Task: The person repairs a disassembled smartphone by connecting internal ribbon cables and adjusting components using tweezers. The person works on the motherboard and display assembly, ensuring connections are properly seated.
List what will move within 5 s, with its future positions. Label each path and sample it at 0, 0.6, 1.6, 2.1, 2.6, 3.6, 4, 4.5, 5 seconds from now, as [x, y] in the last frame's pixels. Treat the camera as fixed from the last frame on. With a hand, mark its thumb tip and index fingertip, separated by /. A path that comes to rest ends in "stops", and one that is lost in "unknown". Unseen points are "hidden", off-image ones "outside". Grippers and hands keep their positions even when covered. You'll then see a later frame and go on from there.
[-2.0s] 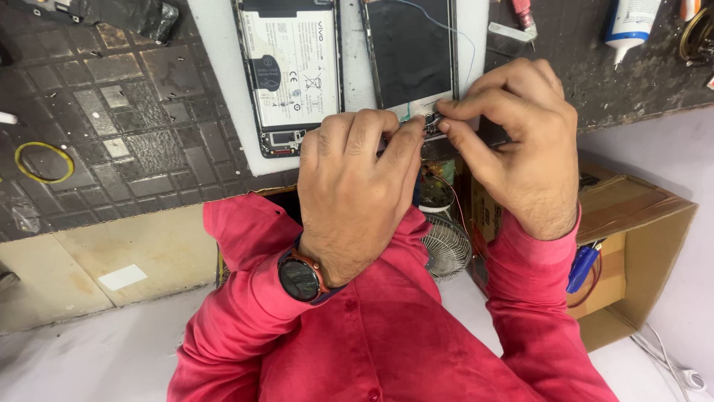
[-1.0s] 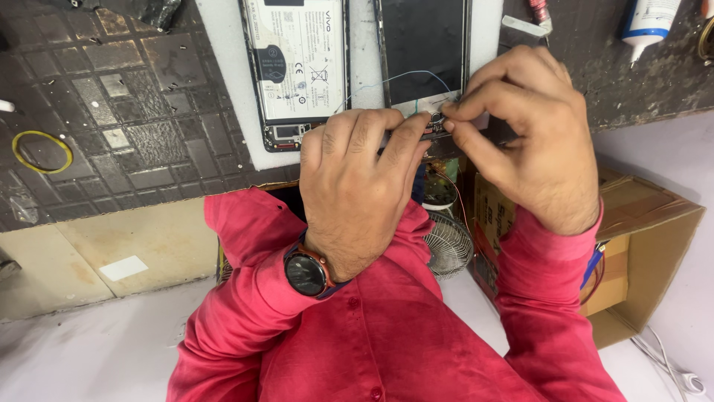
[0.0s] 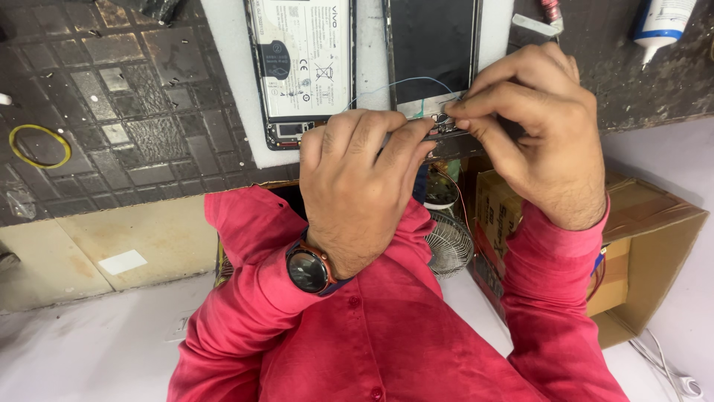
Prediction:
left hand: [431, 145]/[421, 120] [428, 144]/[421, 119] [430, 142]/[422, 122] [428, 139]/[423, 116] [428, 139]/[421, 109] [427, 143]/[423, 107] [434, 136]/[425, 106] [428, 120]/[420, 107] [428, 110]/[420, 100]
right hand: [462, 120]/[464, 113] [514, 103]/[513, 82] [448, 142]/[459, 114] [450, 130]/[485, 102] [451, 131]/[462, 111] [449, 129]/[452, 113] [449, 128]/[454, 117] [453, 131]/[452, 119] [462, 133]/[444, 121]

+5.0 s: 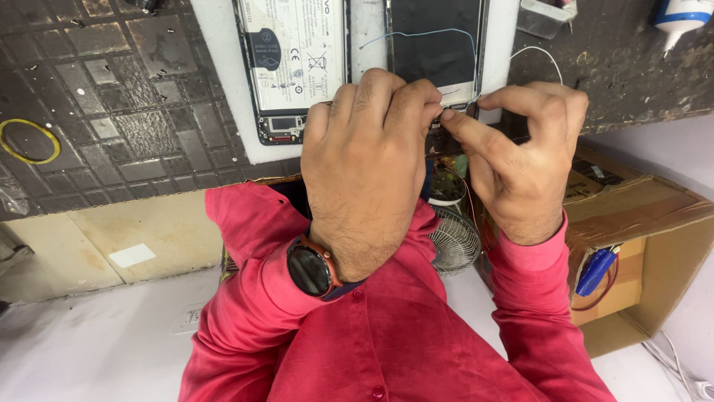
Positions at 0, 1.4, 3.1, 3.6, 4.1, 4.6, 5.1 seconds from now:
phone display frame with blue and white cables: [436, 31] [435, 25] hidden [394, 144] [455, 278] [408, 268] [436, 295]
left hand: [432, 104]/[423, 93] [434, 103]/[424, 96] [418, 193]/[380, 136] [336, 205]/[336, 135] [408, 284]/[434, 250] [415, 333]/[405, 307] [404, 298]/[392, 267]

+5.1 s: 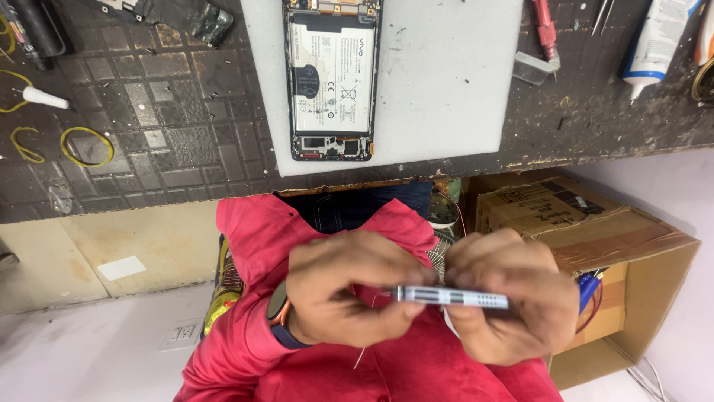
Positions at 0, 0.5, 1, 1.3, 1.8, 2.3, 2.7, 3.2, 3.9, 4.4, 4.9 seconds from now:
phone display frame with blue and white cables: [448, 296] [421, 323] [399, 330] [398, 334] [399, 345] [396, 352] [402, 358] [416, 353] [412, 344] [394, 337] [399, 332]
metal tweezers: [604, 13] [604, 13] [604, 13] [604, 13] [604, 13] [604, 13] [604, 13] [604, 13] [604, 13] [604, 13] [626, 141]
left hand: [420, 299]/[412, 270] [382, 260]/[417, 226] [373, 270]/[431, 230] [363, 273]/[432, 233] [373, 287]/[434, 238] [371, 299]/[441, 255] [400, 307]/[416, 259] [397, 310]/[414, 272] [395, 295]/[407, 266] [380, 279]/[378, 261] [390, 261]/[388, 241]
right hand: [454, 302]/[493, 275] [458, 263]/[476, 242] [422, 287]/[443, 247] [411, 290]/[447, 249] [410, 295]/[448, 257] [408, 307]/[451, 281] [407, 302]/[445, 270] [457, 296]/[453, 271] [471, 273]/[483, 254] [621, 14]/outside outside

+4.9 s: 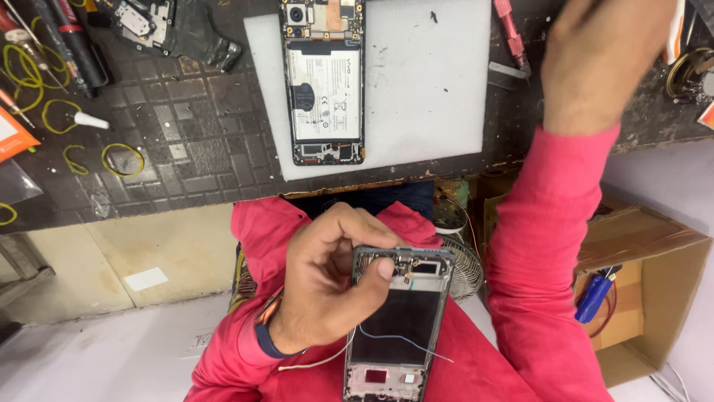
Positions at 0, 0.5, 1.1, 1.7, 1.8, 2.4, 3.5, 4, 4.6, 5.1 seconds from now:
phone display frame with blue and white cables: [396, 327] [413, 306] [422, 327] [423, 325] [422, 323] [427, 328] [429, 328] [428, 327] [433, 340] [434, 339]
metal tweezers: [569, 129] [580, 284] [551, 286] [547, 285] [548, 283] [559, 291] [573, 301] [529, 304] [483, 307] [473, 322]
left hand: [388, 264]/[385, 246] [403, 238]/[405, 205] [413, 261]/[416, 232] [416, 270]/[420, 240] [416, 267]/[419, 238] [419, 286]/[423, 242] [420, 285]/[421, 246] [420, 284]/[425, 244] [435, 295]/[443, 252] [436, 298]/[445, 253]
right hand: outside [570, 281]/[567, 252] [523, 286]/[537, 264] [525, 289]/[537, 262] [525, 287]/[540, 261] [532, 291]/[554, 266] [533, 287]/[560, 272] [620, 340]/[624, 299] [483, 306]/[470, 252] [474, 303]/[470, 247]

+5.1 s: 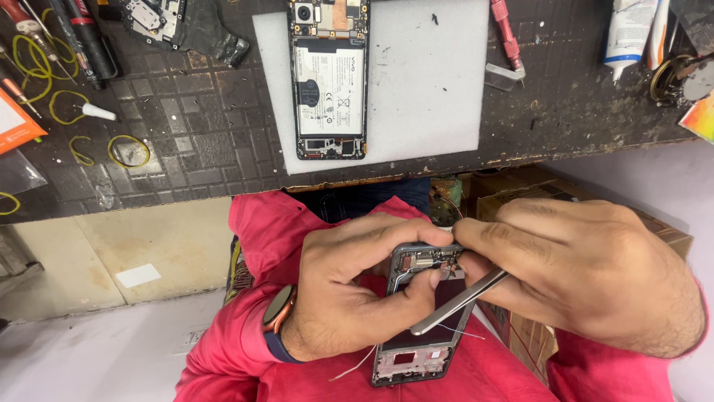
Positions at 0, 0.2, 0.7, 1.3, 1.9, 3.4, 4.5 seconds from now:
phone display frame with blue and white cables: [431, 316] [431, 313] [430, 314] [427, 315] [426, 318] [447, 321] [465, 314]
metal tweezers: [469, 296] [477, 300] [482, 303] [478, 310] [494, 261] [549, 220] [534, 167]
left hand: [432, 276]/[441, 231] [432, 271]/[444, 231] [421, 279]/[441, 232] [417, 274]/[434, 241] [416, 274]/[433, 238] [432, 278]/[440, 224] [378, 283]/[434, 208]
right hand: [468, 281]/[465, 226] [473, 277]/[467, 226] [471, 275]/[466, 230] [470, 276]/[466, 232] [472, 282]/[459, 247] [483, 270]/[484, 260] [498, 239]/[494, 242]

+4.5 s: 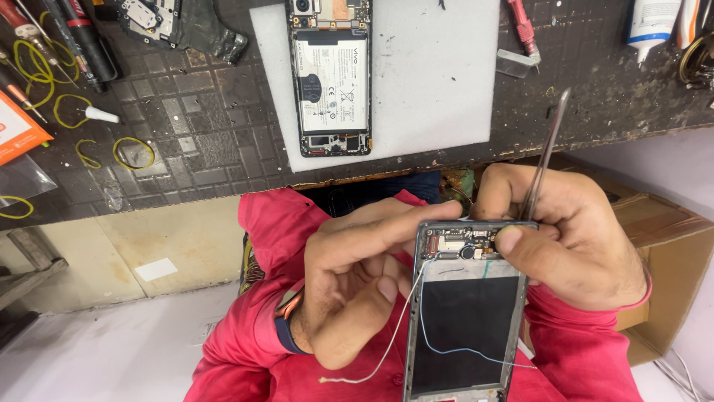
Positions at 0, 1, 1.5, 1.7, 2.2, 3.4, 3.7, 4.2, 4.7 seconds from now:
phone display frame with blue and white cables: [469, 318] [414, 277] [327, 234] [347, 217] [404, 168] [447, 157] [429, 130] [437, 180] [431, 203]
metal tweezers: [544, 162] [583, 120] [508, 173] [547, 231] [599, 312] [477, 383] [580, 375] [603, 259] [642, 280]
left hand: [378, 285]/[435, 208] [397, 245]/[374, 145] [356, 288]/[324, 179] [373, 244]/[365, 191] [374, 169]/[414, 164] [335, 228]/[431, 167] [416, 274]/[429, 245] [432, 292]/[437, 286] [439, 305]/[443, 292]
right hand: [506, 238]/[501, 242] [525, 209]/[508, 211] [475, 204]/[460, 173] [448, 218]/[478, 183] [450, 230]/[483, 195] [442, 276]/[455, 265] [446, 311]/[510, 284] [493, 280]/[476, 237] [506, 297]/[505, 250]

